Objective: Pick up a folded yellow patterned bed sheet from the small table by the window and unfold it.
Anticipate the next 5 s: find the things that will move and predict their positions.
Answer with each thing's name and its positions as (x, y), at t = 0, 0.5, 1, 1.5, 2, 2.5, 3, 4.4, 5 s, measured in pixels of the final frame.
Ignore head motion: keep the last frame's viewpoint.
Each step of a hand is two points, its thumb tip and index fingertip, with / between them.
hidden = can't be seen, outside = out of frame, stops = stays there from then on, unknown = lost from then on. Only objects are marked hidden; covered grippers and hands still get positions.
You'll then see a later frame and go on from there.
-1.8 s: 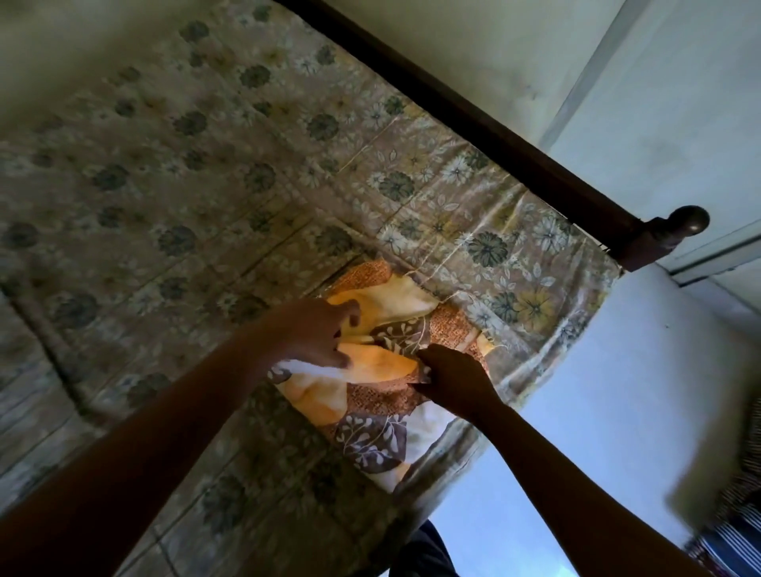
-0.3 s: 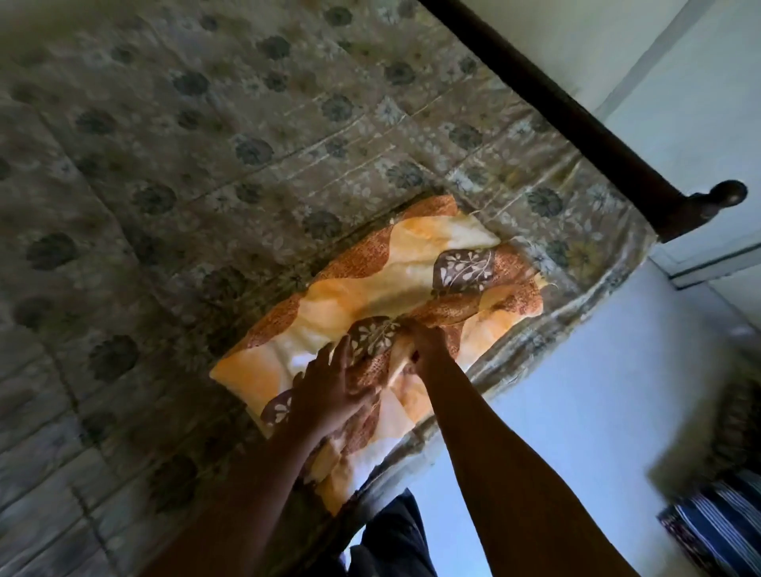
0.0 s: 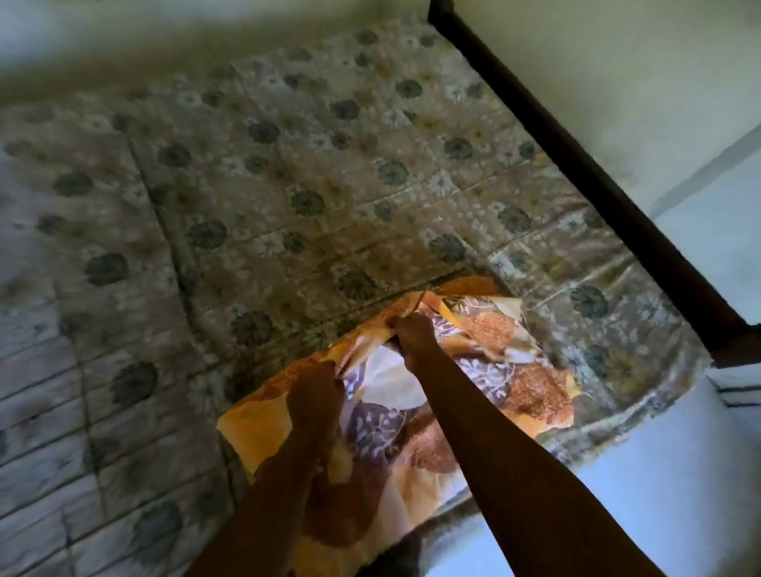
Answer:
yellow and brown patterned bed sheet: (392, 410) (379, 354) (374, 377) (364, 429) outside outside hidden outside outside
left hand: (342, 375)/(329, 366) (336, 327)/(335, 311) (363, 355)/(346, 329) (400, 435)/(388, 394) outside unknown
right hand: (388, 326)/(385, 321) (362, 286)/(351, 291) (389, 351)/(372, 317) (466, 422)/(463, 385) outside unknown

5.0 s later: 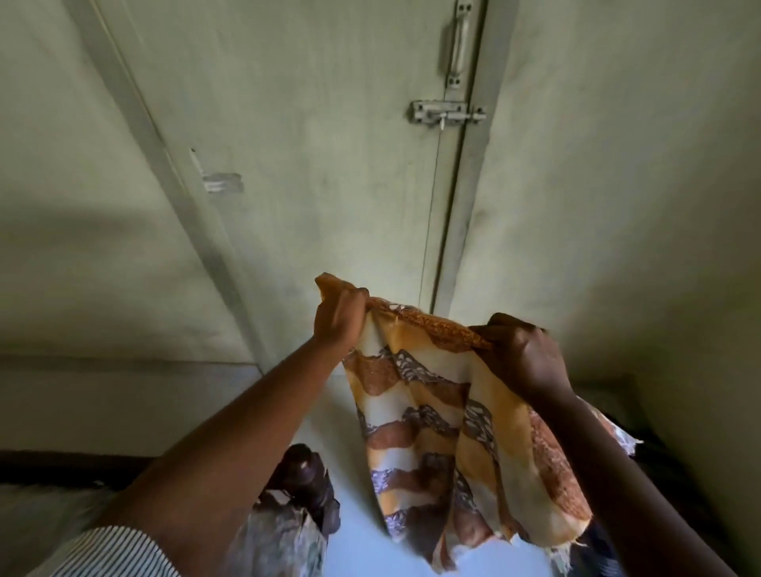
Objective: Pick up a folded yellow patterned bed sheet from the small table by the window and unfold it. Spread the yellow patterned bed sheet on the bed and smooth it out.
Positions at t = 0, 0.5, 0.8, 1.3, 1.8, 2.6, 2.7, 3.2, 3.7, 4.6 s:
yellow and brown patterned bed sheet: (452, 422) (285, 332) (177, 392) outside outside outside outside outside outside outside
left hand: (358, 300)/(359, 300) (182, 307)/(164, 275) (50, 395)/(18, 360) outside outside outside outside outside unknown
right hand: (469, 344)/(468, 337) (285, 289)/(278, 283) (182, 349)/(176, 341) outside outside (237, 567)/(258, 527) outside/(250, 553) outside unknown

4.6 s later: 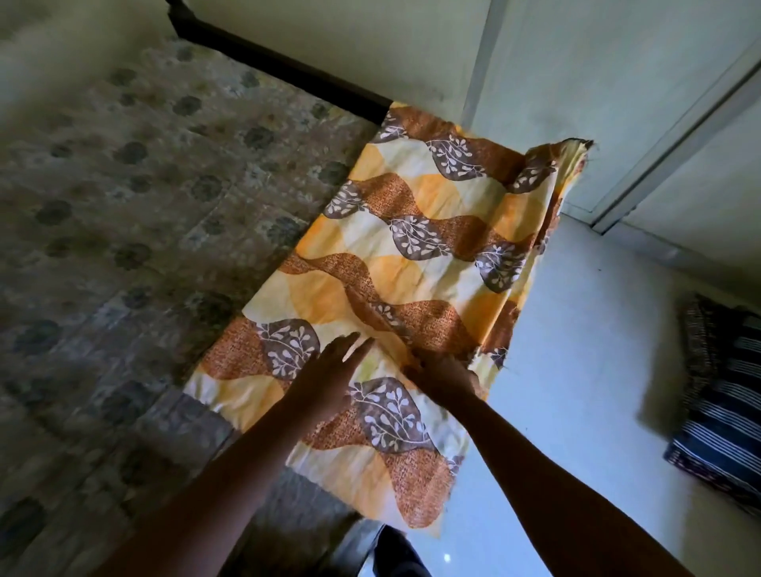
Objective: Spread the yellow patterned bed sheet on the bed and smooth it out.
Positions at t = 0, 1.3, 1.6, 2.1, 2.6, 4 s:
yellow and brown patterned bed sheet: (392, 303) (283, 477) (310, 429) (270, 523) outside outside
left hand: (345, 383)/(368, 332) outside outside outside outside outside
right hand: (403, 364)/(409, 354) outside/(302, 567) (322, 549)/(360, 498) outside outside outside

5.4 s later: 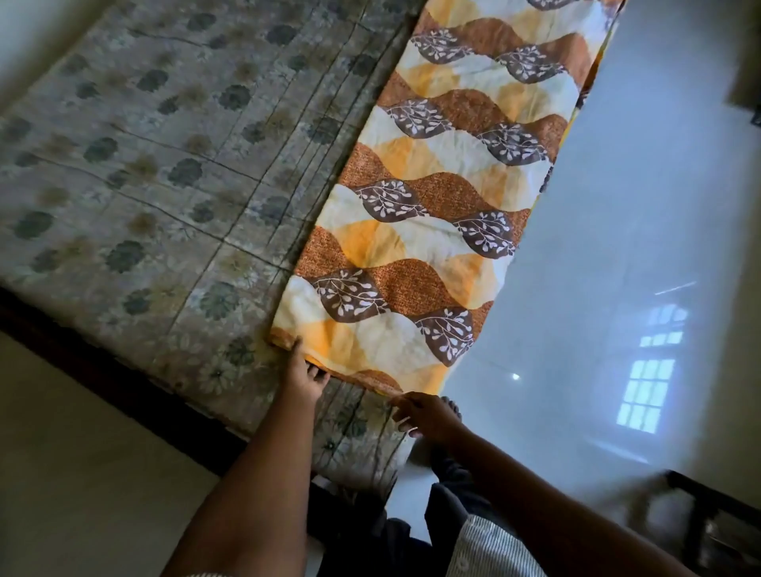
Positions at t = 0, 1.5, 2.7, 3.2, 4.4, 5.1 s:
yellow and brown patterned bed sheet: (446, 178) (309, 330) (292, 335) (333, 336) (339, 377) (350, 209)
left hand: (305, 337)/(316, 346) (163, 461)/(170, 445) (298, 535)/(306, 493) (357, 522)/(357, 507) outside (378, 368)/(391, 375)
right hand: (399, 402)/(389, 411) (324, 565)/outside (303, 571)/(321, 568) (378, 551)/(365, 563) (367, 553)/outside (300, 496)/(321, 480)

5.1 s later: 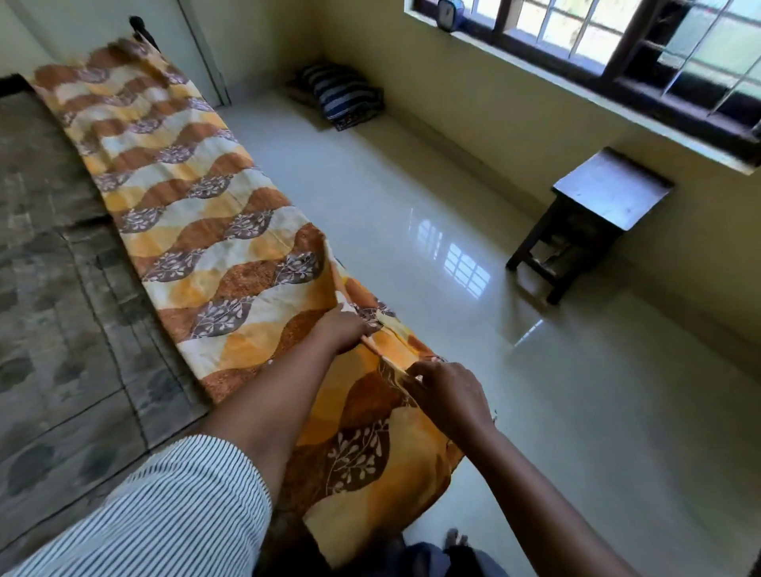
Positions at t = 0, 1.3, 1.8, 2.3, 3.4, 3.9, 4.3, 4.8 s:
yellow and brown patterned bed sheet: (238, 262) (50, 448) (60, 460) (148, 426) (236, 321) (258, 343) (262, 344) (270, 342)
left hand: (351, 331)/(361, 333) outside outside (323, 525)/(332, 496) (403, 396)/(409, 391) (430, 405)/(417, 389) (436, 389)/(432, 387) (431, 383)/(432, 379)
right hand: (401, 375)/(399, 366) outside outside (481, 473)/(473, 480) (428, 418)/(408, 389) (450, 398)/(443, 389) (452, 393)/(440, 381) (458, 356)/(445, 369)

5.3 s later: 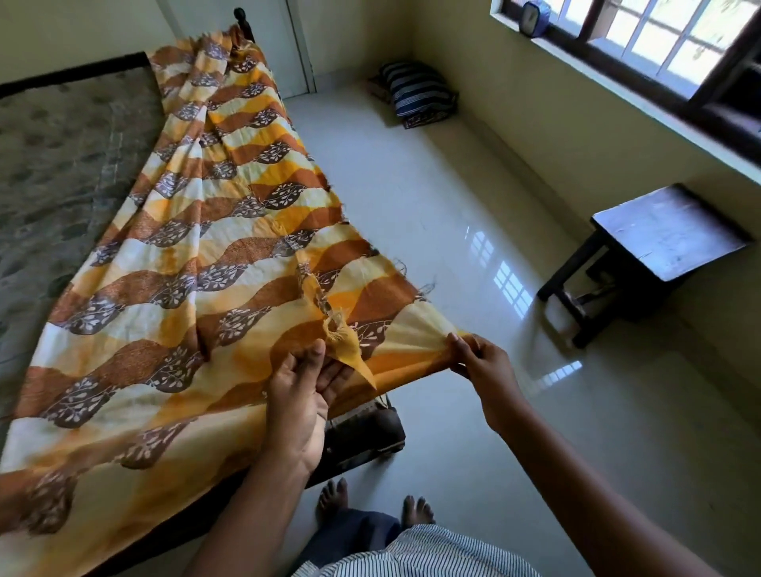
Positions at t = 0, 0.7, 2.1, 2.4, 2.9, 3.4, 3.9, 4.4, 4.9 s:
yellow and brown patterned bed sheet: (214, 285) (245, 292) (102, 319) (14, 352) outside outside outside outside outside
left hand: (321, 347)/(326, 333) (396, 360)/(392, 363) (65, 387)/(89, 382) outside outside outside outside outside outside
right hand: (452, 335)/(447, 347) (460, 395)/(455, 394) (25, 504)/(40, 496) outside outside outside outside outside outside

